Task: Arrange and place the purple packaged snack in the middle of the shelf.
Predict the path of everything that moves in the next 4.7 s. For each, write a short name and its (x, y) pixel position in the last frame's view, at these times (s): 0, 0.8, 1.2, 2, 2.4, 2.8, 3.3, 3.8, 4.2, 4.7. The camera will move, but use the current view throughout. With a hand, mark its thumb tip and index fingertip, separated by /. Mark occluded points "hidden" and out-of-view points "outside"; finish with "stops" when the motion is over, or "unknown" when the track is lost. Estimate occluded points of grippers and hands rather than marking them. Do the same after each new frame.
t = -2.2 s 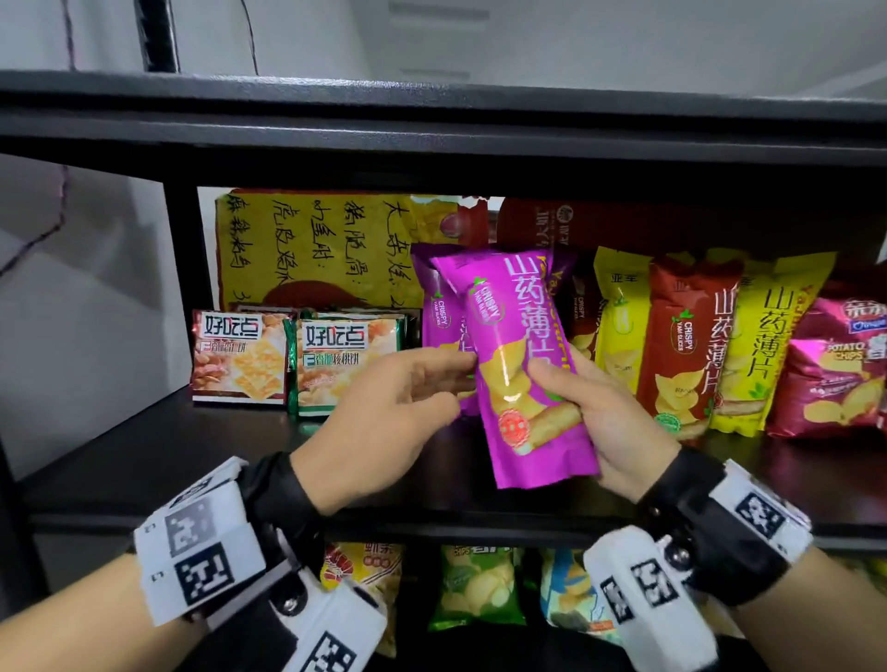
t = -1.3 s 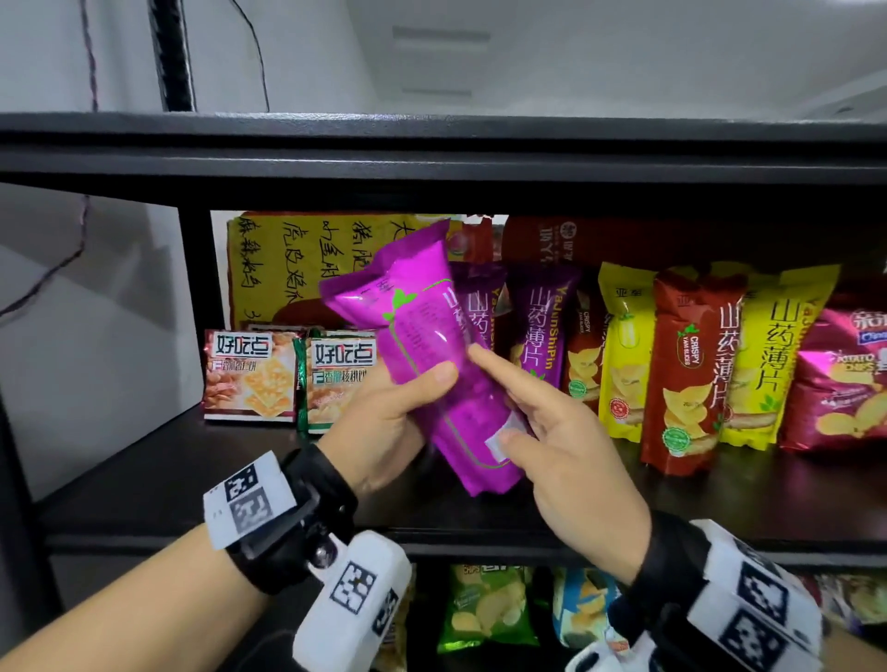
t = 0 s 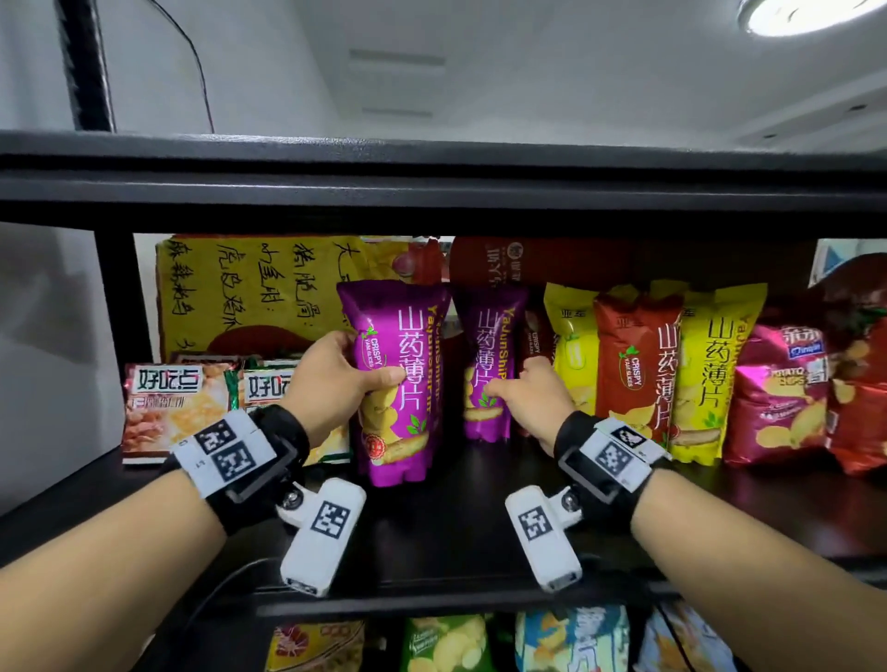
purple yam chip bag: (396, 381) (387, 383) (388, 391) (357, 374) stops
purple yam chip bag: (489, 360) (492, 369) (516, 407) (496, 418) (495, 423) (492, 418) (534, 367) (531, 335) (457, 278) (440, 375)
left hand: (402, 374)/(382, 349) (391, 393)/(357, 365) (392, 367)/(306, 307) (486, 329)/(484, 343) (500, 403)/(492, 361) (503, 512)/(491, 432) (432, 438)/(488, 349) (544, 409)/(536, 275) (492, 322)/(417, 208) (384, 277)/(388, 268)
right hand: (483, 391)/(505, 382) (473, 374)/(504, 367) (510, 436)/(509, 413) (518, 305)/(519, 364) (508, 362)/(488, 360) (484, 478)/(472, 435) (517, 343)/(494, 355) (588, 256)/(502, 328) (540, 297)/(488, 329) (514, 415)/(491, 395)

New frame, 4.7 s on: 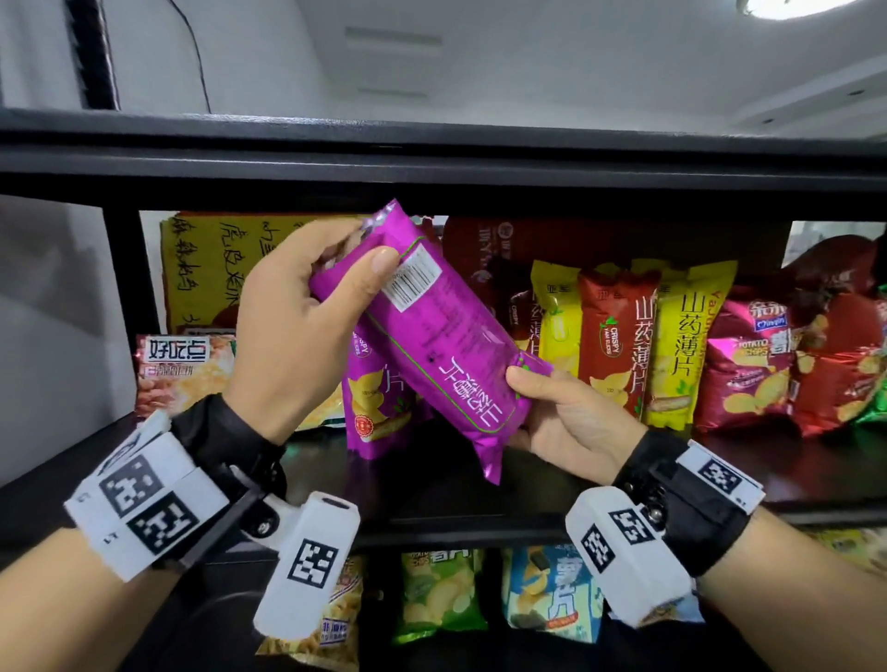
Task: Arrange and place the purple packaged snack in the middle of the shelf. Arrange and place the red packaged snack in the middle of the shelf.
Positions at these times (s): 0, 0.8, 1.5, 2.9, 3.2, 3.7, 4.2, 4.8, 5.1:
purple yam chip bag: (432, 339) (533, 318) (478, 354) (476, 373) (481, 376) (417, 375) (362, 372) (360, 372) (381, 373)
red yam chip bag: (615, 344) (615, 344) (615, 344) (615, 344) (615, 344) (615, 344) (615, 344) (615, 364) (574, 372)
left hand: (382, 245)/(385, 239) (522, 399)/(509, 293) (486, 364)/(460, 331) (494, 393)/(458, 334) (498, 440)/(472, 348) (441, 412)/(396, 341) (374, 398)/(339, 345) (383, 398)/(326, 342) (406, 365)/(289, 295)
right hand: (498, 375)/(478, 359) (616, 261)/(540, 325) (486, 408)/(483, 401) (486, 352)/(459, 372) (489, 384)/(475, 379) (426, 390)/(427, 373) (539, 334)/(565, 292) (573, 362)/(625, 339) (531, 377)/(557, 344)

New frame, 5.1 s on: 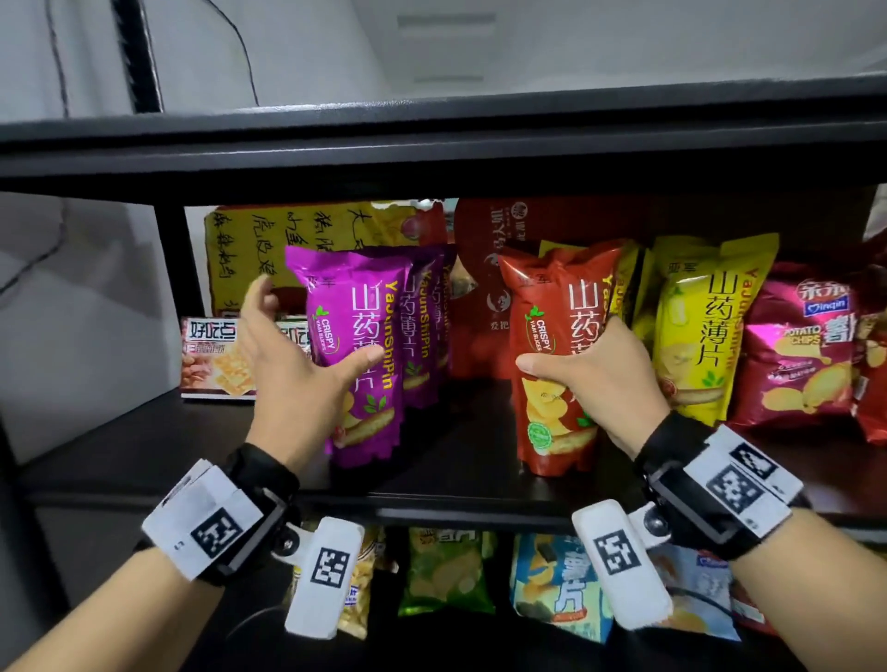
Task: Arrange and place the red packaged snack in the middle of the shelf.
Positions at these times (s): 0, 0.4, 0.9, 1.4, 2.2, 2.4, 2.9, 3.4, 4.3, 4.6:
purple yam chip bag: (356, 353) (364, 326) stops
red yam chip bag: (560, 358) (525, 359) (526, 360) (527, 367) (544, 324) (524, 282) (545, 231) (530, 309) (519, 300) (524, 323)
left hand: (382, 346)/(275, 279) (502, 335)/(441, 278) (512, 289)/(518, 287) (535, 356)/(520, 309) (554, 364)/(563, 269) (512, 309)/(527, 226) (567, 272)/(542, 154) (510, 210)/(509, 187) (529, 297)/(526, 279) (530, 304)/(529, 296)
right hand: (515, 362)/(552, 329) (502, 326)/(530, 306) (542, 272)/(531, 305) (521, 330)/(513, 324) (546, 259)/(514, 302) (597, 236)/(558, 290) (524, 328)/(551, 242) (517, 340)/(518, 295) (574, 307)/(542, 342) (564, 326)/(525, 324)

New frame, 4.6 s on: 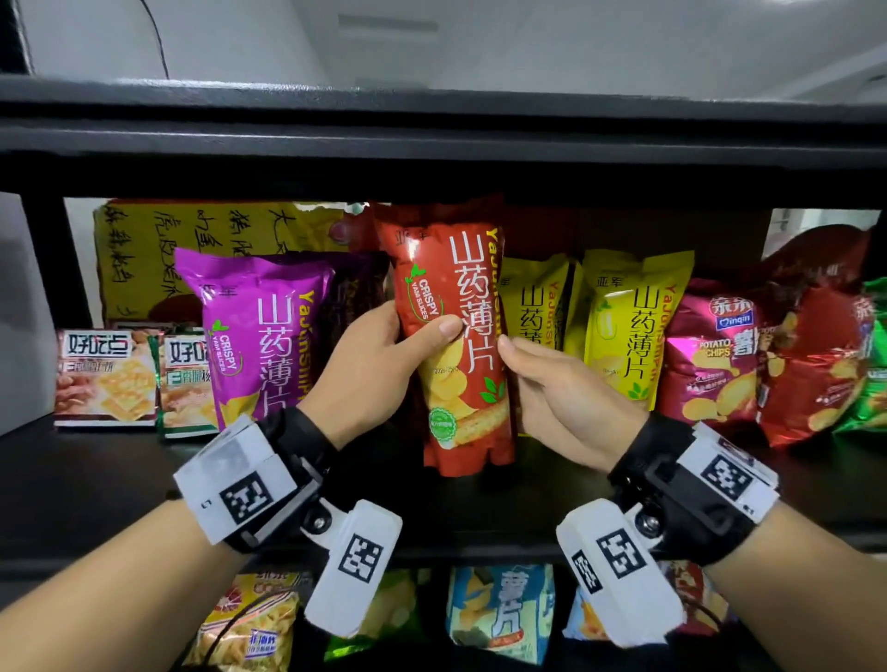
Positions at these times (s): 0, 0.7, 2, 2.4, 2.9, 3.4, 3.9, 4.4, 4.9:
red yam chip bag: (453, 337) (451, 345) (430, 344) (426, 340) (418, 329) (416, 316) (425, 324) hidden hidden
red yam chip bag: hidden hidden hidden (489, 319) (486, 329) (476, 346) (491, 366) (464, 363) (454, 374)
left hand: (458, 317)/(459, 307) (468, 345)/(464, 319) (452, 397)/(406, 329) (439, 362)/(398, 325) (409, 355)/(359, 304) (411, 350)/(382, 317) (413, 350)/(386, 332) (451, 302)/(443, 284) (434, 296)/(440, 287)
right hand: (494, 340)/(455, 337) (465, 381)/(460, 370) (437, 369)/(425, 353) (475, 350)/(484, 351) (454, 336)/(482, 331) (452, 329)/(484, 331) (468, 360)/(477, 351) (452, 391)/(451, 339) (473, 283)/(448, 321)

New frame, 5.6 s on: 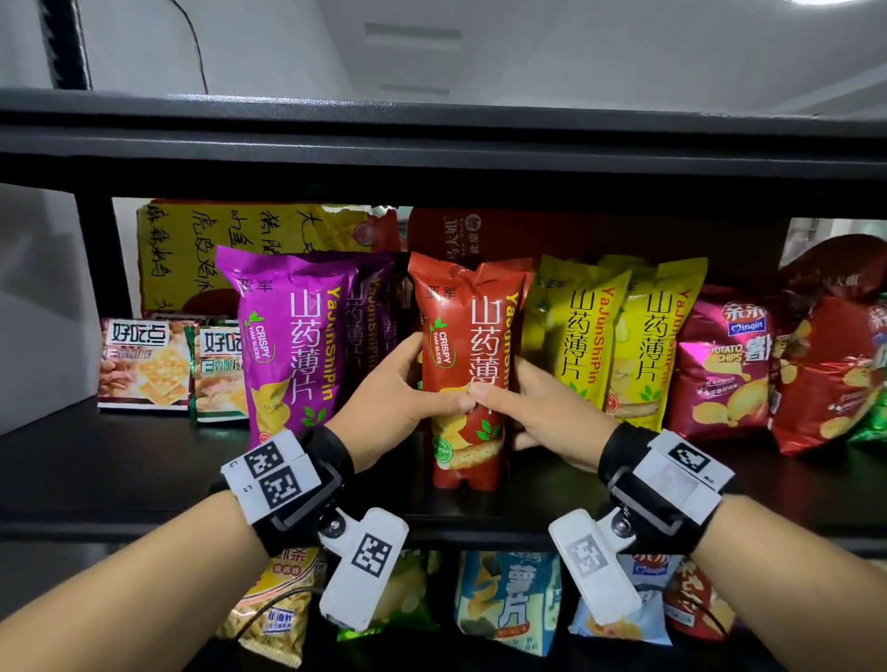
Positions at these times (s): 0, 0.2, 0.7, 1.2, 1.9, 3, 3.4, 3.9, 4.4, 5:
red yam chip bag: (468, 370) (484, 357) (488, 297) (480, 335) (488, 308) (512, 367) (505, 346) (454, 355) (496, 321) (467, 360)
left hand: (477, 398)/(463, 342) (420, 347)/(437, 299) (492, 332)/(487, 245) (477, 249)/(479, 246) (506, 348)/(488, 284) (536, 446)/(543, 339) (500, 400)/(471, 303) (460, 356)/(457, 324) (486, 433)/(455, 303) (486, 412)/(444, 340)
right hand: (464, 383)/(465, 358) (482, 341)/(474, 345) (531, 277)/(503, 307) (473, 374)/(472, 337) (517, 322)/(484, 321) (514, 327)/(481, 336) (500, 351)/(490, 315) (490, 365)/(498, 297) (444, 380)/(460, 333) (487, 404)/(464, 366)

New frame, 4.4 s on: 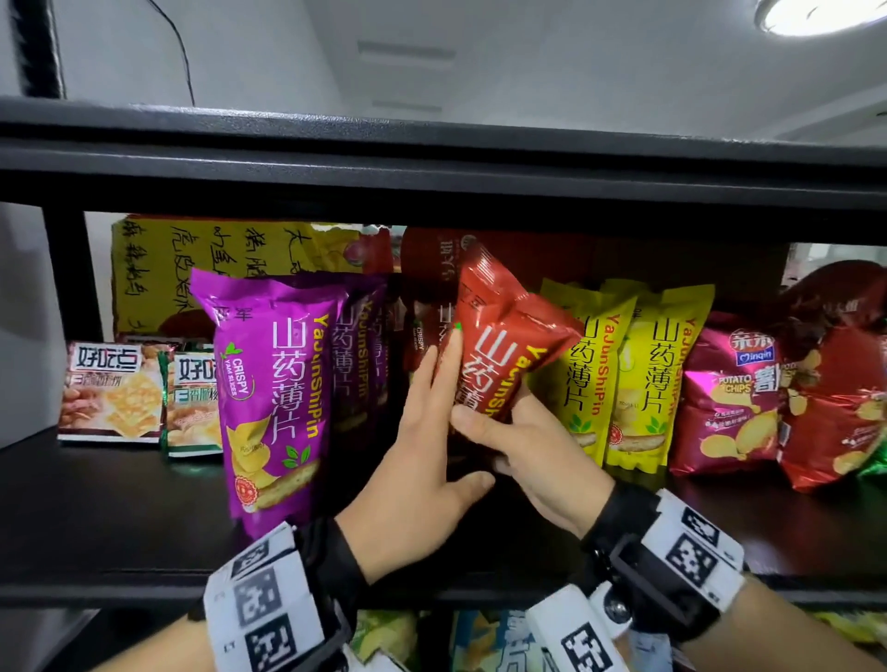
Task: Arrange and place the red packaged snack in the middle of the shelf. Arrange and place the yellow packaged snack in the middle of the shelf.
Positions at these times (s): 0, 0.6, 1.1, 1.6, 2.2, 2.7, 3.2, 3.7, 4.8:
red yam chip bag: (499, 353) (464, 393) (431, 373) (428, 365) (421, 352) stops
yellow yam chip bag: (589, 371) (589, 371) (603, 374) (594, 374) (651, 407) (625, 414) (643, 445) (670, 484) outside
left hand: (487, 473)/(454, 333) (485, 447)/(440, 368) (447, 402)/(372, 323) (455, 407)/(390, 338) (522, 346)/(505, 327) (518, 349)/(509, 328) (525, 436)/(498, 361) (526, 480)/(509, 424) (565, 475)/(550, 400)
right hand: (442, 417)/(458, 363) (486, 438)/(461, 396) (561, 378)/(600, 365) (530, 379)/(584, 354) (516, 388)/(511, 348) (542, 318)/(533, 360) (525, 400)/(514, 378) (524, 490)/(518, 430) (676, 442)/(563, 387)

